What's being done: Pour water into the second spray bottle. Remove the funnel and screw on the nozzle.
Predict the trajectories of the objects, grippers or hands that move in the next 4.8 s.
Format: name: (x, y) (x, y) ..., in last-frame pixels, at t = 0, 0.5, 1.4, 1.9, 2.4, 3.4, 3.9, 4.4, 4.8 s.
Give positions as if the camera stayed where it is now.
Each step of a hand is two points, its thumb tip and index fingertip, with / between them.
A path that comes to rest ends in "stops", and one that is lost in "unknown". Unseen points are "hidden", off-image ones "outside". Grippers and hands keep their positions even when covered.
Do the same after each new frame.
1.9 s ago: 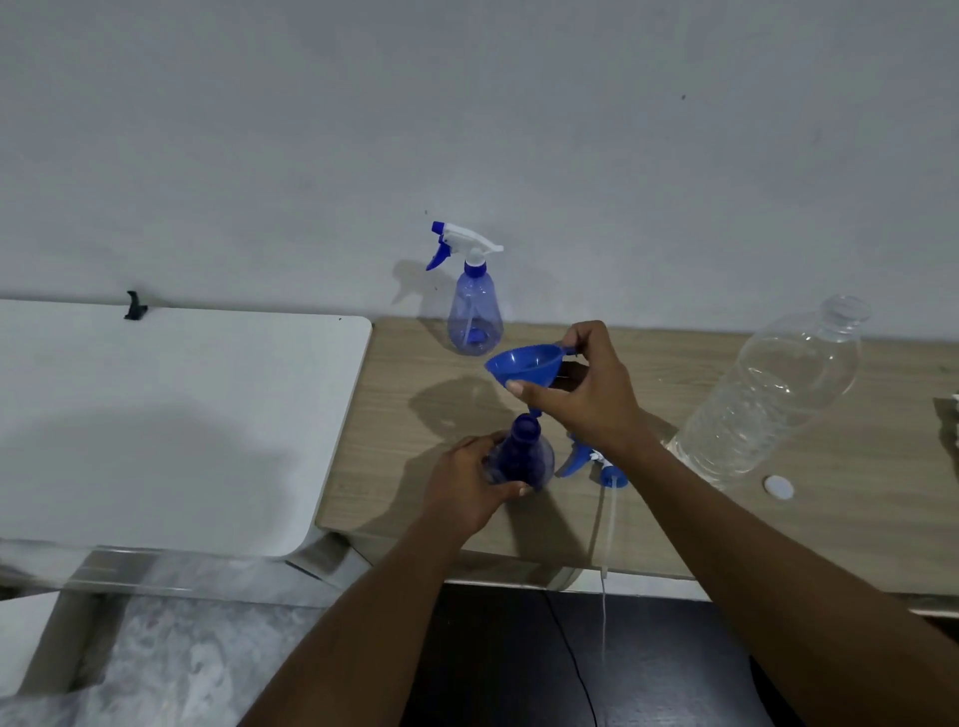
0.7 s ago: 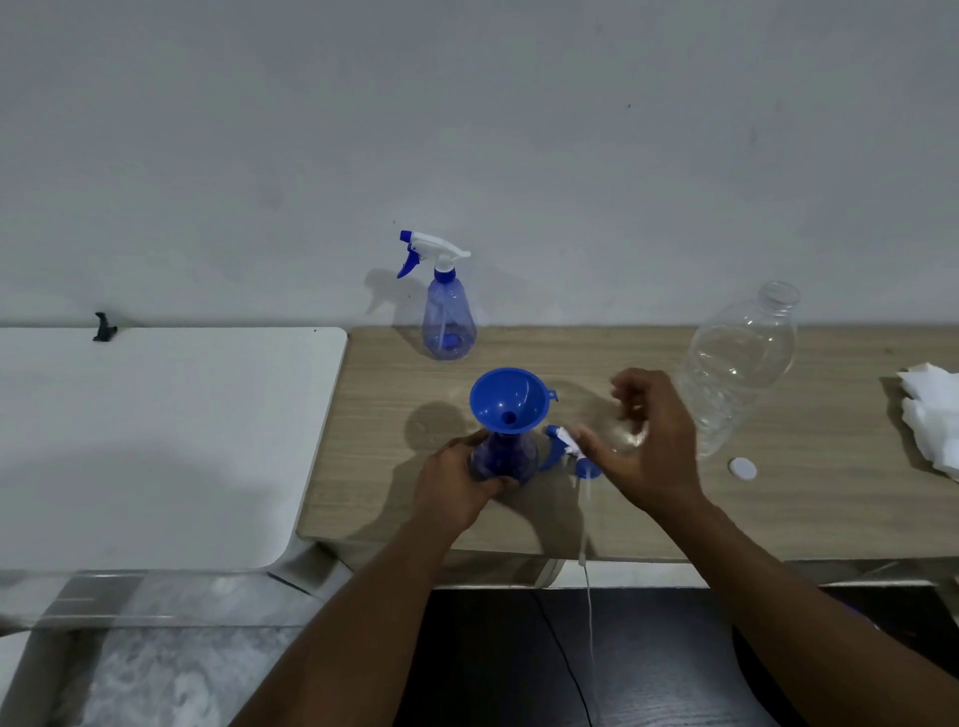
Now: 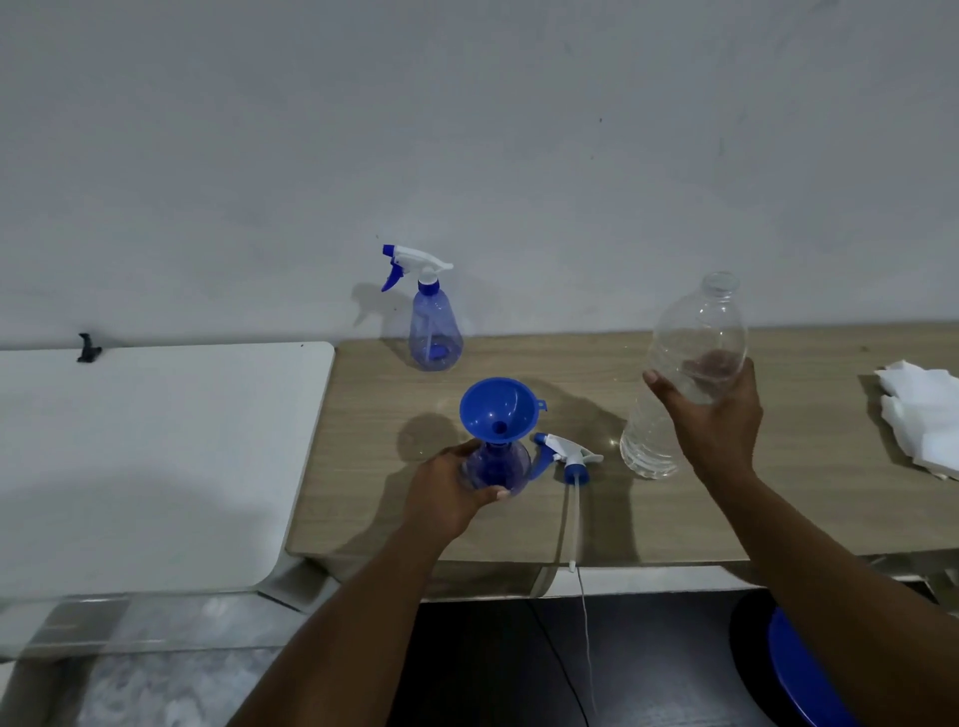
blue plastic funnel: (499, 411) (499, 411) (499, 411) (499, 411) (499, 411) (499, 411) (499, 411) (499, 411) (468, 413)
round blue spray bottle: (498, 465) (481, 463) (483, 464) (484, 464) (483, 463) (484, 461) (484, 461) (483, 461) (478, 467)
clear plastic water bottle: (686, 372) (632, 409) (648, 428) (649, 428) (652, 428) (626, 397) (656, 362) (664, 359) (664, 359)
left hand: (511, 497)/(494, 456) (500, 491)/(475, 447) (498, 488)/(470, 441) (499, 489)/(469, 441) (497, 489)/(471, 442) (501, 492)/(478, 451) (498, 490)/(475, 451) stops
right hand: (646, 374)/(699, 359) (601, 429)/(603, 365) (599, 449)/(584, 370) (602, 447)/(584, 365) (606, 449)/(586, 366) (596, 414)/(622, 358) (621, 371)/(678, 339) (646, 389)/(724, 365) (477, 458)/(434, 379)

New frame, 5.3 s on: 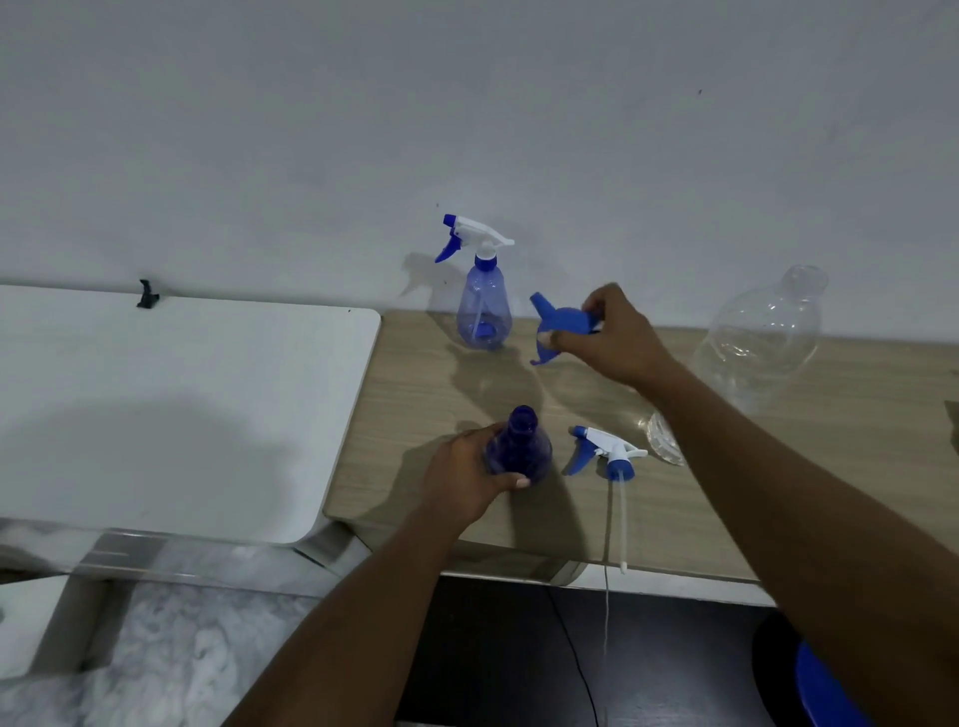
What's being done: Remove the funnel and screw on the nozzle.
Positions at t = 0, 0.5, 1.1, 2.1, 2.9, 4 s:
blue plastic funnel: (562, 327) (555, 396) stops
round blue spray bottle: (518, 450) (518, 450) (517, 451) (536, 459) stops
white and blue spray nozzle: (608, 447) (608, 447) (594, 443) (540, 395) (529, 399) (540, 400)
left hand: (530, 481)/(506, 426) (529, 484)/(501, 426) (530, 483)/(503, 428) (543, 486)/(522, 429) (551, 492)/(526, 447) (558, 494)/(535, 436)
right hand: (546, 345)/(584, 318) (546, 414)/(582, 392) (587, 450)/(598, 448) (533, 410)/(539, 385) (519, 434)/(537, 393) (540, 433)/(552, 395)

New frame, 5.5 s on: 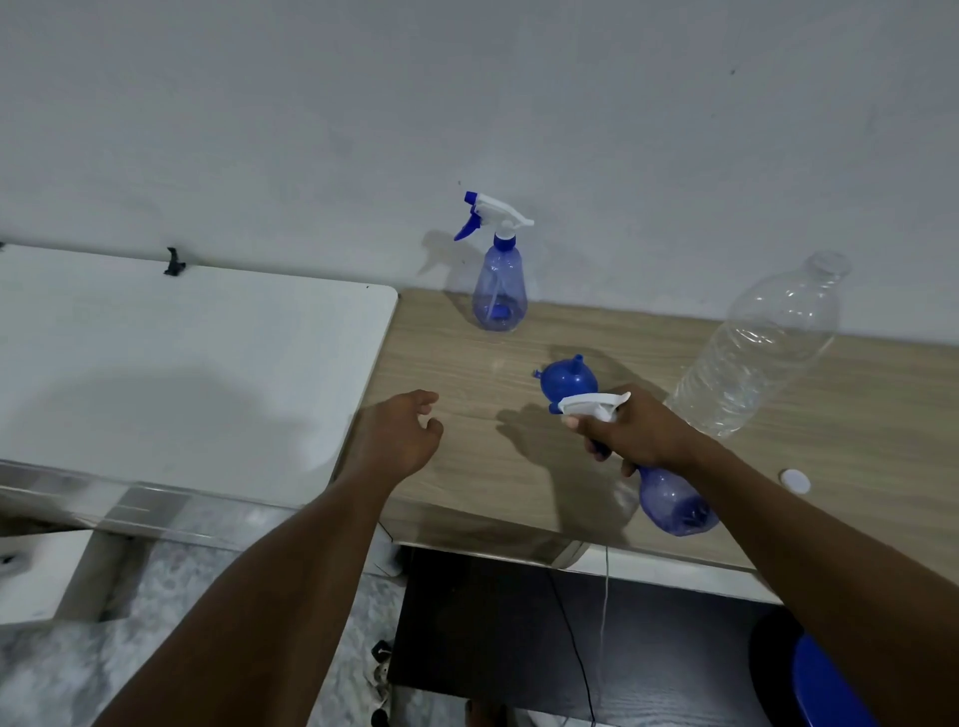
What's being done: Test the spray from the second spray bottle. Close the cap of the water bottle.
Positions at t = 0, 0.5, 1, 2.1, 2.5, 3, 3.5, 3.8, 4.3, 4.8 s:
round blue spray bottle: (676, 501) (660, 487) (575, 299) (578, 312) stops
white and blue spray nozzle: (593, 405) (592, 391) (602, 208) (582, 251) stops
white bottle cap: (796, 481) (796, 481) (796, 481) (796, 481) (806, 471) (824, 387) (851, 253) (850, 258) stops
left hand: (435, 419)/(434, 394) (441, 409)/(442, 382) (457, 350)/(460, 326) (560, 403)/(570, 385) (732, 447)/(673, 366) (752, 429)/(712, 356) (759, 425)/(715, 356) stops
right hand: (565, 418)/(577, 432) (571, 400)/(579, 399) (598, 227)/(611, 218) (643, 396)/(637, 388) (786, 465)/(790, 443) (833, 417)/(828, 409) (845, 251)/(828, 237) (800, 259)/(845, 259) (810, 258)/(833, 256) (815, 257)/(801, 258)

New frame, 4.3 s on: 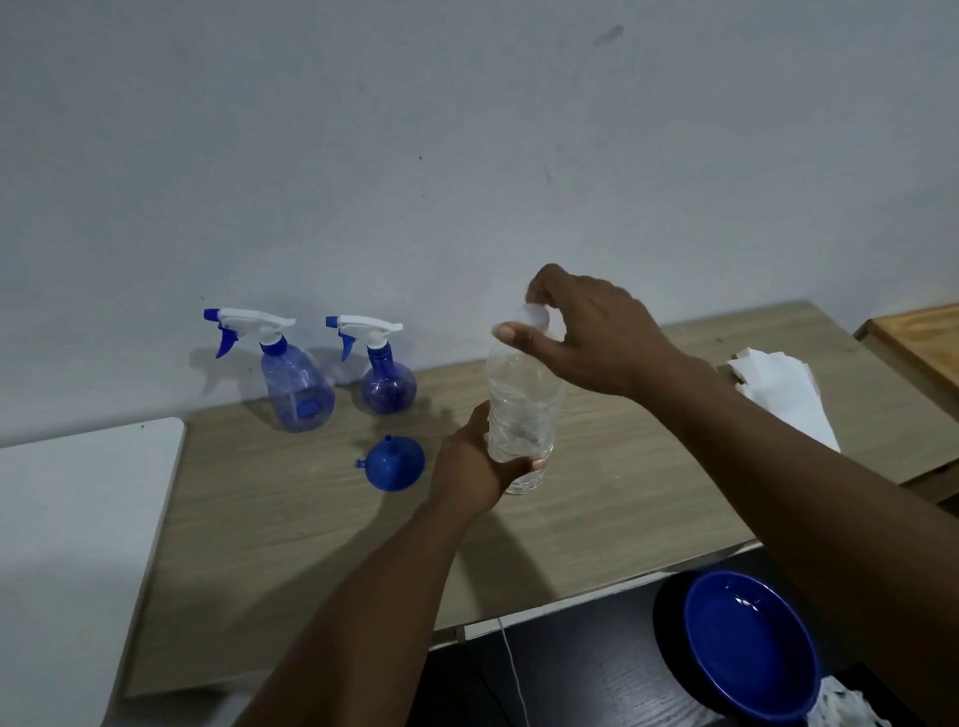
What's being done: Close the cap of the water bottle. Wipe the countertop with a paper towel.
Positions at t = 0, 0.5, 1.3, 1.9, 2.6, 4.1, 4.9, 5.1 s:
blue plastic funnel: (394, 463) (394, 463) (411, 467) (459, 384) (464, 376) (451, 381) stops
clear plastic water bottle: (524, 399) (523, 400) (529, 396) (557, 289) (550, 302) stops
white bottle cap: (532, 315) (529, 320) (536, 318) (568, 203) (561, 216) stops
white paper towel sheet: hidden hidden hidden hidden hidden (806, 397) (852, 360) (845, 357)
left hand: (547, 458)/(504, 401) (546, 459)/(505, 401) (400, 451)/(400, 443) (455, 365)/(451, 359) (468, 367)/(457, 345) (777, 394)/(759, 381) (854, 340)/(862, 329) (840, 337)/(848, 328)
right hand: (502, 322)/(534, 307) (508, 319)/(509, 316) (502, 448)/(527, 385) (534, 319)/(562, 287) (558, 339)/(588, 316) (850, 378)/(833, 375) (846, 367)/(819, 375) (840, 367)/(817, 376)

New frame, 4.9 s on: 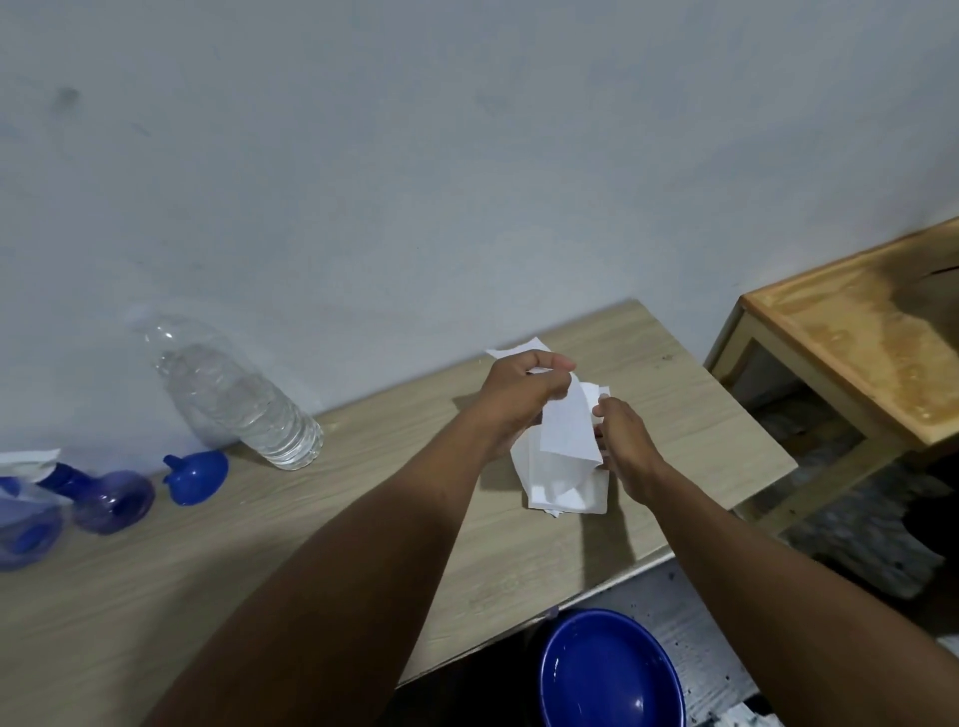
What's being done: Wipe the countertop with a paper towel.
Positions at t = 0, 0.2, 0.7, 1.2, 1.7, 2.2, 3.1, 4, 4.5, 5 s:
white paper towel sheet: (562, 415) (550, 414) (524, 436) (508, 471) (304, 578) (182, 623) outside outside outside outside
left hand: (560, 391)/(575, 372) (539, 390)/(555, 375) (502, 401)/(521, 377) (438, 422)/(456, 398) (275, 502)/(296, 462) (178, 561)/(204, 515) outside outside outside outside
right hand: (604, 404)/(583, 415) (596, 405)/(583, 414) (569, 434)/(556, 441) (586, 410)/(569, 421) (454, 461)/(487, 452) (261, 534)/(274, 522) (56, 652)/(52, 655) (54, 637)/(44, 628) (44, 671)/(39, 672) (2, 604)/outside

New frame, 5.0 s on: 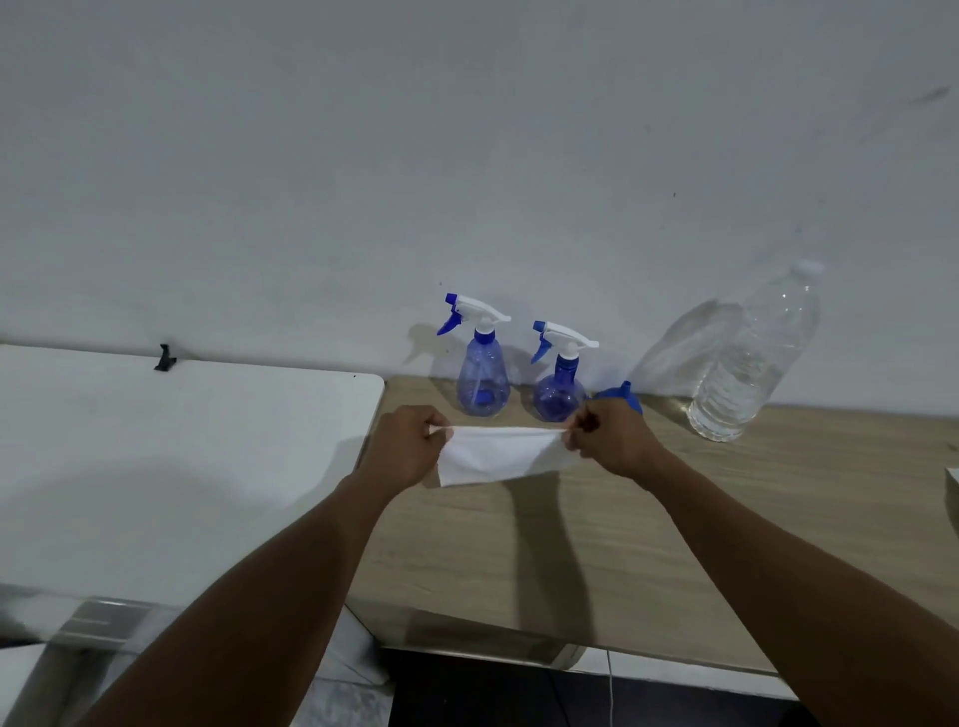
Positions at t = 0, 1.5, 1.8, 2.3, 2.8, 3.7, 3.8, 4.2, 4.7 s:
white paper towel sheet: (503, 453) (566, 438) (622, 445) (643, 472) (446, 452) (466, 523) (514, 519) (689, 544) (727, 568)
left hand: (445, 433)/(448, 436) (452, 493)/(455, 465) (492, 485)/(497, 457) (433, 501)/(437, 482) (342, 530)/(346, 504) (375, 562)/(377, 528) (403, 564)/(406, 531) (531, 598)/(537, 558) (546, 612)/(551, 572)
right hand: (575, 442)/(573, 439) (553, 467)/(566, 434) (595, 472)/(627, 446) (595, 494)/(650, 477) (405, 494)/(448, 456) (442, 589)/(457, 522) (489, 580)/(503, 517) (665, 601)/(669, 539) (703, 607)/(725, 558)

